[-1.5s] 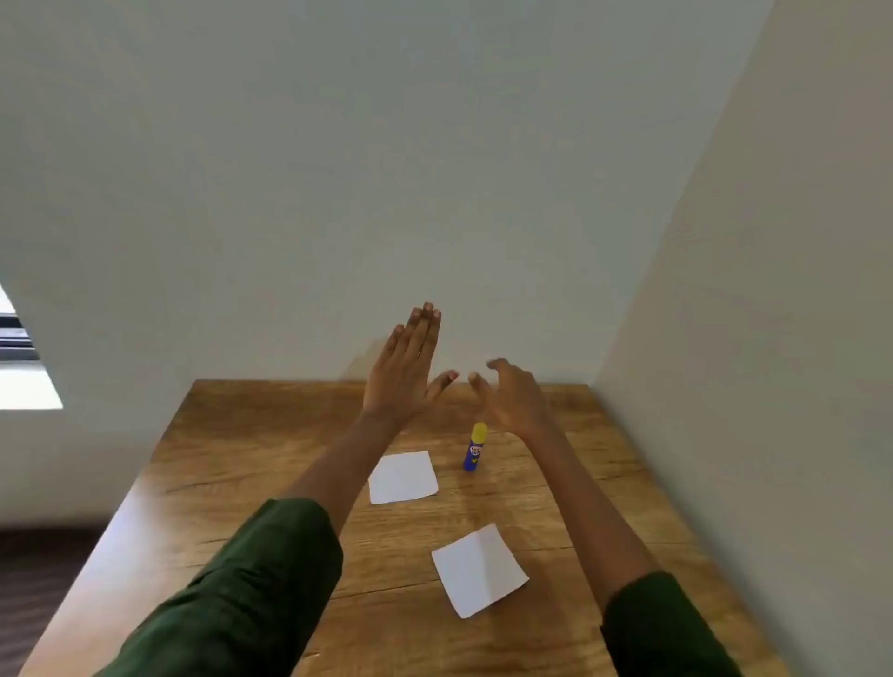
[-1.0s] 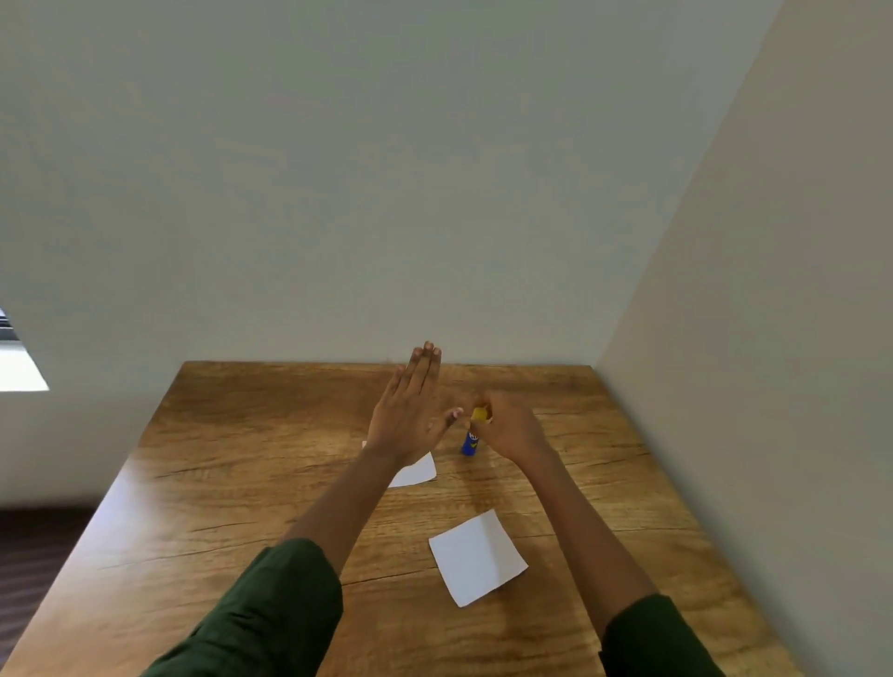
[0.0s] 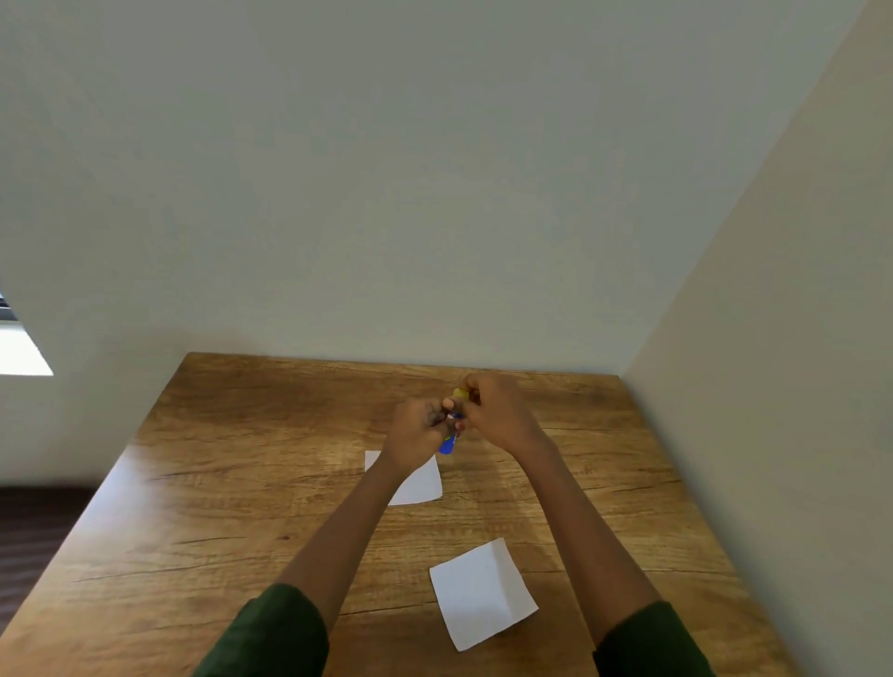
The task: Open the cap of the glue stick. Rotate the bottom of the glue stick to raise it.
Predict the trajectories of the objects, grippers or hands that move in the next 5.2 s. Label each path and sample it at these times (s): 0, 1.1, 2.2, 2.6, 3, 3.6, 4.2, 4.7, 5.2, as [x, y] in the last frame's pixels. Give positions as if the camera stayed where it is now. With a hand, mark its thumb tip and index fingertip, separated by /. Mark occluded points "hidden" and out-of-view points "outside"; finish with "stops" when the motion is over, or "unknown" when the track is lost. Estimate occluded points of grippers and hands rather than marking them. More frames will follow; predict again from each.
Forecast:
blue glue stick: [451, 430] [446, 439] [454, 424] [452, 408] [448, 398] [462, 395] [460, 386] [457, 382] [464, 384]
yellow glue stick cap: [460, 395] [488, 394] hidden hidden hidden hidden hidden hidden hidden
left hand: [446, 424]/[456, 429] [458, 432]/[453, 426] [467, 413]/[460, 409] [463, 393]/[457, 391] [457, 381]/[454, 381] [466, 378]/[470, 379] [464, 370]/[468, 368] [463, 368]/[463, 365] [471, 373]/[474, 367]
right hand: [452, 399]/[465, 406] [488, 400]/[480, 394] [474, 446]/[478, 422] [445, 441]/[455, 432] [453, 422]/[453, 429] [452, 418]/[441, 430] [458, 405]/[441, 415] [455, 402]/[445, 414] [456, 408]/[452, 413]

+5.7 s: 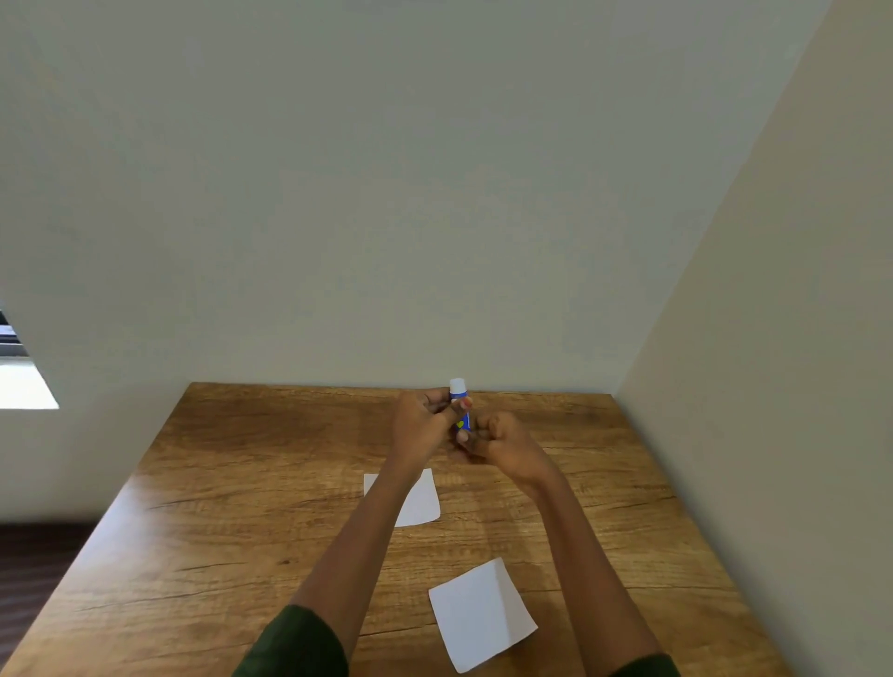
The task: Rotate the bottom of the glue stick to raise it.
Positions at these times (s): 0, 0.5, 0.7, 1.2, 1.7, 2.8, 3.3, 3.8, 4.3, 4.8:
right hand: [454, 434]/[448, 435] [452, 444]/[448, 446] [447, 444]/[457, 429] [459, 428]/[453, 435] [456, 420]/[446, 429] [455, 436]/[452, 443] [446, 435]/[463, 434] [448, 427]/[467, 426] stops

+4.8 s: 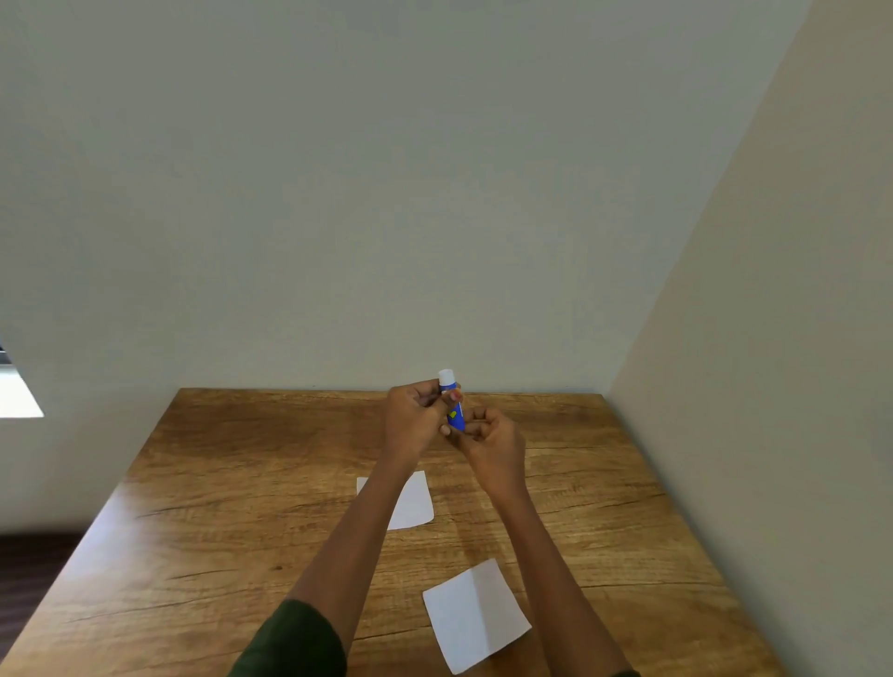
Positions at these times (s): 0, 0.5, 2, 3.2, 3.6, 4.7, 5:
right hand: [440, 426]/[459, 421] [435, 433]/[453, 419] [438, 427]/[454, 418] [453, 421]/[442, 425] [441, 427]/[457, 422] [441, 426]/[441, 427] [447, 419]/[437, 431]

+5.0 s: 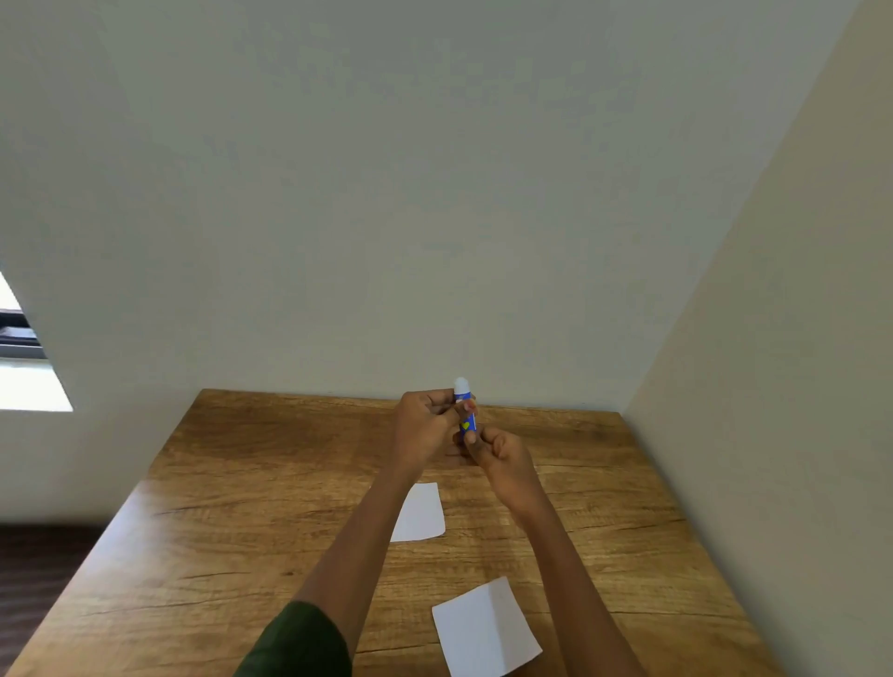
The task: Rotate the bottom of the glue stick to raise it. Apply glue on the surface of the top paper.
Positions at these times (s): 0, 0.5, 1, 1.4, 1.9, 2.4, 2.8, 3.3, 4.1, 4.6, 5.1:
blue glue stick: [466, 408] [466, 420] [485, 468] [461, 472] [434, 474] [422, 483] [401, 486] [398, 487] [451, 475] [456, 476] [468, 496]
white paper square: [420, 512] [420, 512] [406, 512] [410, 508] [401, 503] [391, 494] stops
left hand: [473, 401]/[472, 395] [473, 413]/[468, 406] [388, 506]/[394, 475] [404, 511]/[388, 480] [422, 524]/[388, 488] [391, 510]/[367, 461] [392, 509]/[367, 461] [390, 509]/[367, 464] [391, 514]/[389, 474] [386, 511]/[403, 495] [386, 512]/[403, 495]
right hand: [462, 431]/[452, 442] [455, 437]/[475, 417] [475, 468]/[486, 464] [452, 471]/[458, 460] [421, 475]/[428, 473] [406, 481]/[415, 490] [383, 487]/[394, 497] [379, 489]/[393, 501] [433, 475]/[446, 490] [440, 476]/[451, 489] [453, 495]/[464, 511]

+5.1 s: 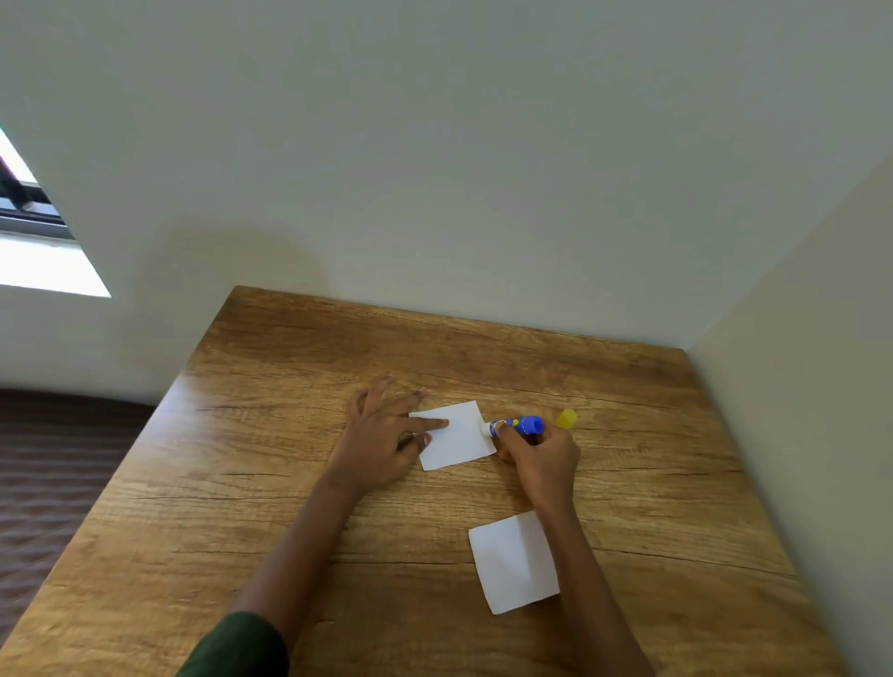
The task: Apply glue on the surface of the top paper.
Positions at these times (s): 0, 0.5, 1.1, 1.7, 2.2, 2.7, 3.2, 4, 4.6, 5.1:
blue glue stick: [513, 427] [525, 447] [459, 461] [488, 455] [529, 450] [484, 413] [442, 405] [446, 419] [455, 444] [520, 417]
left hand: [426, 432]/[443, 417] [431, 439]/[442, 416] [434, 446]/[444, 416] [430, 442]/[443, 417] [428, 432]/[444, 417] [425, 403]/[443, 382] [417, 403]/[442, 372] [425, 413]/[444, 375] stops
right hand: [497, 424]/[508, 442] [507, 443]/[518, 455] [442, 462]/[450, 459] [465, 454]/[477, 457] [509, 444]/[524, 449] [464, 414]/[478, 415] [422, 411]/[439, 419] [426, 430]/[440, 430] [437, 458]/[446, 452] [511, 424]/[527, 411]

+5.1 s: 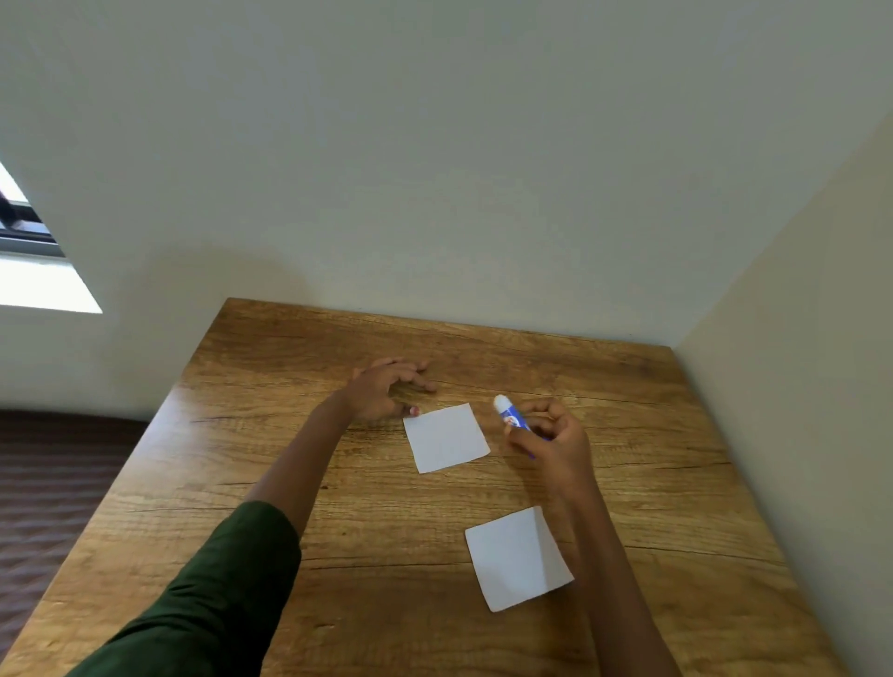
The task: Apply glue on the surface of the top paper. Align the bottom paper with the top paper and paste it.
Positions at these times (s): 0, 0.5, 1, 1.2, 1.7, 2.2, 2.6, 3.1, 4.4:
blue glue stick: [512, 416] [588, 417] stops
white paper square: [518, 558] [518, 558] [518, 558] [518, 558] [512, 549] [465, 432] [450, 414] [448, 433] [448, 434]
left hand: [419, 412]/[435, 382] [431, 420]/[436, 401] [431, 419]/[433, 399] [435, 430]/[433, 401] [432, 432]/[432, 404] [398, 416]/[407, 393] [401, 418]/[407, 394] [401, 406]/[406, 397] [419, 429]/[415, 405]
right hand: [503, 424]/[519, 410] [573, 422]/[591, 405] [585, 439]/[611, 418] [544, 486]/[565, 477] [522, 504]/[531, 501] [490, 423]/[483, 415] [459, 401]/[458, 398] [453, 412]/[463, 410] [457, 410]/[467, 403]

